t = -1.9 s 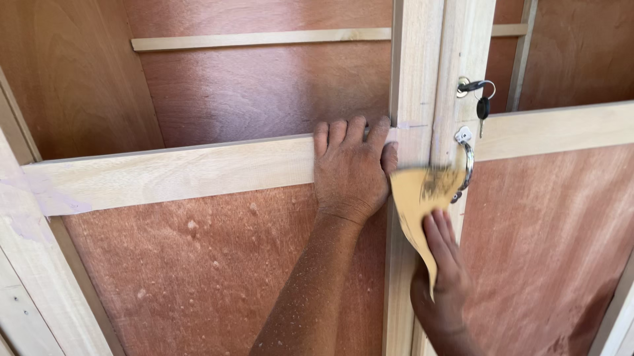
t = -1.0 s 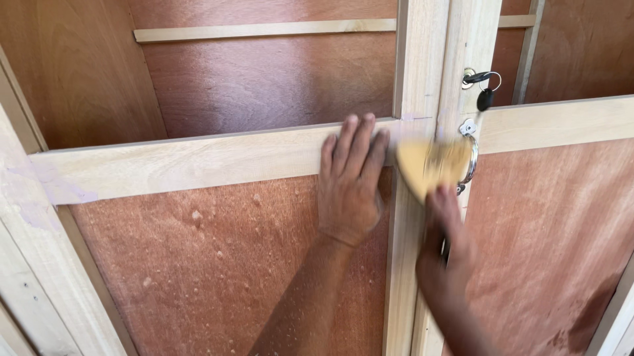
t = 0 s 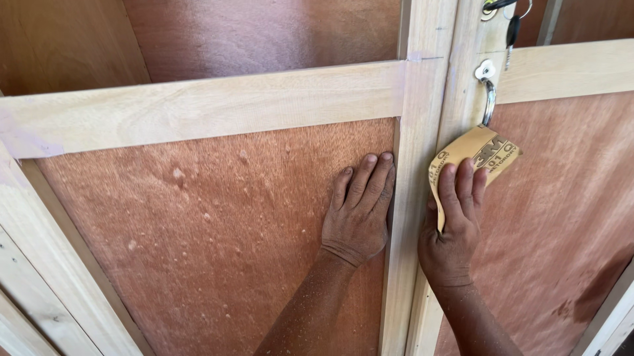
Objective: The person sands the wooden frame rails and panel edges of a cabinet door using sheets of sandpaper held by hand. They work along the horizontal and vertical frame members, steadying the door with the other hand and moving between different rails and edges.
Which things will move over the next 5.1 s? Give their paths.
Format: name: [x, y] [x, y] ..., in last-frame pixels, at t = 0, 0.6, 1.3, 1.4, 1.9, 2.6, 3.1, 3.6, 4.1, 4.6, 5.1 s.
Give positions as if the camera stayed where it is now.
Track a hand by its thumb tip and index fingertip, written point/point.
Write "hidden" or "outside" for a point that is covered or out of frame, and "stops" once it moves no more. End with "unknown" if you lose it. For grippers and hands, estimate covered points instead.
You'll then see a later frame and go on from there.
folded sheet of tan 3M sandpaper: [471, 163] [458, 177] [440, 290] [454, 271] [455, 254] [450, 284] [452, 280] [479, 260] [476, 259] [480, 238] [486, 230]
left hand: [381, 200]/[389, 165] [379, 198]/[384, 158] [386, 199]/[393, 163] [385, 200]/[394, 163] [388, 197]/[396, 162] [389, 207]/[395, 172] [389, 209]/[394, 174] [386, 209]/[391, 174] [381, 218]/[384, 185] [383, 221]/[381, 187] [403, 227]/[384, 189]
right hand: [436, 212]/[448, 182] [422, 229]/[428, 192] [402, 286]/[405, 273] [416, 264]/[419, 256] [425, 267]/[428, 250] [420, 296]/[429, 283] [423, 291]/[431, 286] [448, 269]/[447, 258] [442, 273]/[447, 264] [444, 261]/[447, 256] [449, 259]/[453, 257]

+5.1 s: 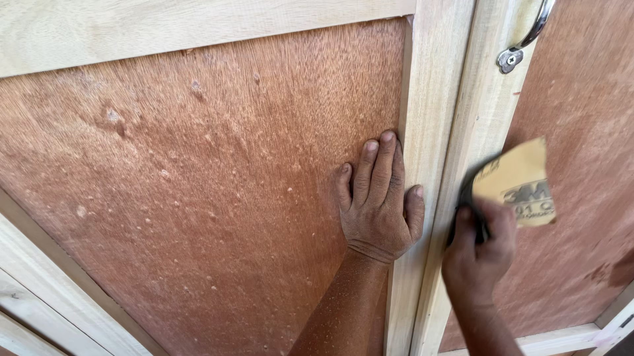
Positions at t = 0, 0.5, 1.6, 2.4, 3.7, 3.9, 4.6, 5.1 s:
folded sheet of tan 3M sandpaper: [510, 188] [516, 127] [528, 105] [497, 198] [462, 314] [470, 279] [464, 322] [456, 352]
left hand: [415, 186]/[392, 145] [414, 193]/[394, 153] [415, 197]/[395, 157] [420, 193]/[397, 155] [413, 204]/[381, 165] [427, 218]/[409, 185] [433, 275]/[455, 248] [428, 273]/[459, 249]
right hand: [465, 221]/[469, 218] [483, 175]/[489, 166] [504, 137]/[505, 125] [477, 224]/[481, 212] [444, 320]/[446, 318] [450, 307]/[450, 293] [439, 344]/[437, 336] outside

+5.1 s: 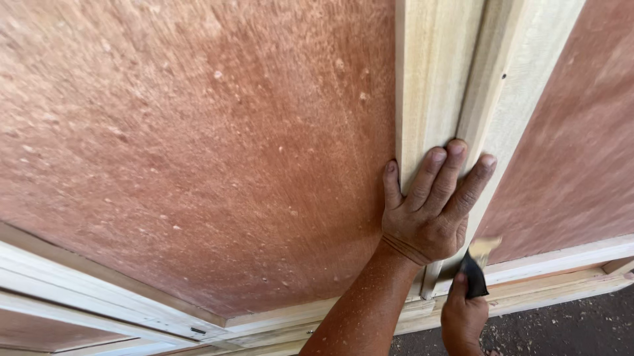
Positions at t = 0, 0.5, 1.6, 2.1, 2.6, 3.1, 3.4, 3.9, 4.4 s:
folded sheet of tan 3M sandpaper: [475, 264] [474, 266] [498, 173] [517, 131] [530, 101] [526, 110] [543, 70] [539, 74] [567, 23]
left hand: [449, 189]/[489, 158] [459, 186]/[489, 155] [409, 148]/[434, 103] [417, 146]/[440, 104] [419, 146]/[444, 104] [418, 147]/[442, 104] [418, 144]/[442, 102] stops
right hand: [462, 270]/[456, 269] [459, 270]/[457, 260] [459, 196]/[465, 192] [471, 164]/[478, 159] [477, 134]/[484, 124] [475, 139]/[478, 125] [477, 108]/[490, 102] [478, 115]/[483, 105] [480, 70]/[489, 50]

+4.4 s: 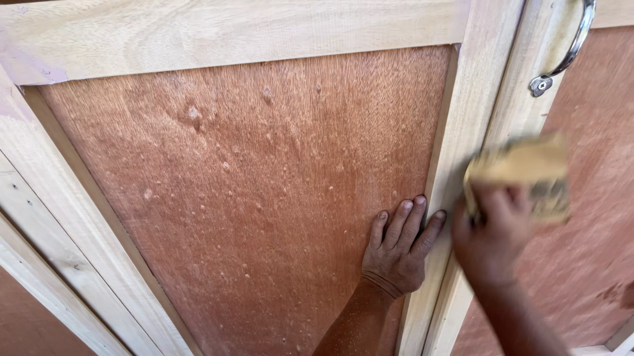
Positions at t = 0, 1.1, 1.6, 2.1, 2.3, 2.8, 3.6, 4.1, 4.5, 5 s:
folded sheet of tan 3M sandpaper: [518, 178] [519, 198] [510, 227] [484, 276] [484, 276] [490, 262] outside [454, 340] [476, 283] [481, 276]
left hand: [420, 242]/[437, 212] [420, 240]/[442, 209] [415, 236]/[431, 205] [415, 245]/[428, 213] [427, 252]/[423, 215] [427, 251]/[427, 218] [424, 249]/[431, 222] [423, 252]/[431, 222] [420, 258]/[430, 226] [423, 259]/[431, 226]
right hand: [463, 195]/[470, 184] [470, 226]/[475, 219] [462, 254]/[468, 250] [446, 293]/[449, 284] [446, 297]/[448, 286] [450, 282]/[453, 278] outside/[415, 348] [423, 344]/[427, 334] [441, 301]/[446, 295] [446, 298]/[447, 291]

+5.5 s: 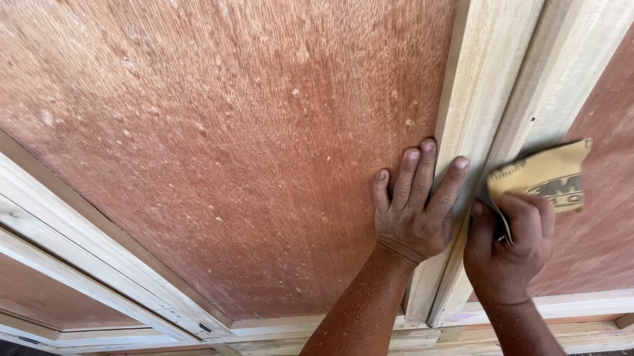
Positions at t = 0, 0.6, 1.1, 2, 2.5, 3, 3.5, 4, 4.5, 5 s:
folded sheet of tan 3M sandpaper: [537, 180] [531, 225] [529, 228] outside outside outside outside [514, 220] [477, 278] [473, 294]
left hand: [441, 195]/[457, 157] [446, 193]/[457, 158] [447, 194]/[456, 160] [448, 199]/[461, 169] [425, 110]/[420, 61] [441, 132]/[456, 91] [445, 136]/[465, 94] [453, 188]/[450, 139] [448, 186]/[433, 137] [448, 196]/[433, 149]
right hand: [483, 212]/[493, 215] [485, 240]/[491, 239] [483, 242]/[487, 239] [579, 78]/[589, 71] [593, 47]/[602, 33] outside [567, 71]/[563, 59] [477, 233]/[481, 221] [450, 286]/[451, 266] [440, 295]/[444, 284]

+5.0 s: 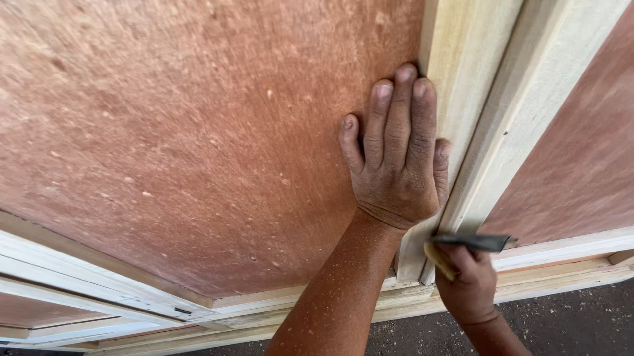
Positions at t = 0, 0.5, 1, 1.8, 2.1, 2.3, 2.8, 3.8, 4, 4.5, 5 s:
folded sheet of tan 3M sandpaper: [466, 245] [455, 261] [455, 267] [460, 278] [510, 237] [467, 271] [476, 259] [518, 229] [456, 278] [445, 293] [480, 304]
left hand: [439, 143]/[420, 87] [438, 146]/[421, 86] [445, 136]/[426, 79] [454, 135]/[444, 77] [457, 143]/[445, 84] [458, 140]/[450, 81] [458, 140]/[447, 82] [453, 133]/[454, 85] [459, 132]/[455, 85] [455, 134]/[447, 89] [453, 131]/[451, 88]
right hand: [432, 249]/[436, 239] [424, 268]/[427, 254] [431, 279]/[431, 262] [422, 278]/[432, 266] [448, 239]/[458, 238] [433, 258]/[434, 262] [432, 247]/[439, 245] [457, 231]/[469, 216] [425, 272]/[428, 272] [416, 285]/[419, 289] [440, 294]/[445, 296]

